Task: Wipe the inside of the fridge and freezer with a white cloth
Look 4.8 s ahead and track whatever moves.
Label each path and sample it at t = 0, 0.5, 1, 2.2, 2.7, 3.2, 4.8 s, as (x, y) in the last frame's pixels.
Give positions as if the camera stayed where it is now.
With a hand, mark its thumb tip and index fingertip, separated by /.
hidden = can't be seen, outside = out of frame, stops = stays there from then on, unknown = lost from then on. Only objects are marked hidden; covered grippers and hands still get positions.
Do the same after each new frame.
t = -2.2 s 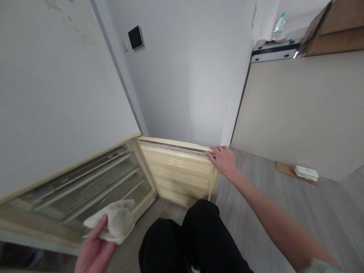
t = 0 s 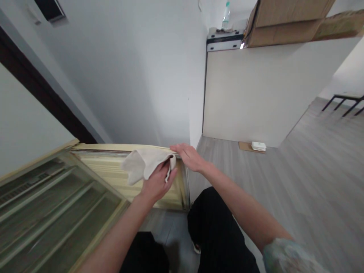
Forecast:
white cloth: (148, 162) (159, 169) (168, 174) (89, 166) (127, 178) (122, 179) (143, 181)
right hand: (173, 146)/(169, 155) (171, 149)/(168, 156) (170, 150)/(168, 154) (170, 151)/(169, 153) (167, 157)/(168, 156) (165, 161)/(166, 159) (167, 154)/(168, 157)

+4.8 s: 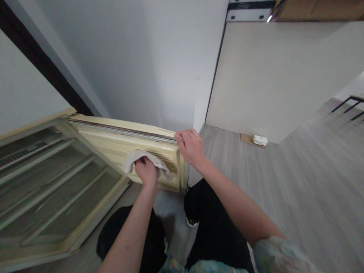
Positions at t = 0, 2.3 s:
white cloth: (146, 161) (129, 166)
left hand: (145, 156)/(146, 152) (126, 164)/(130, 160)

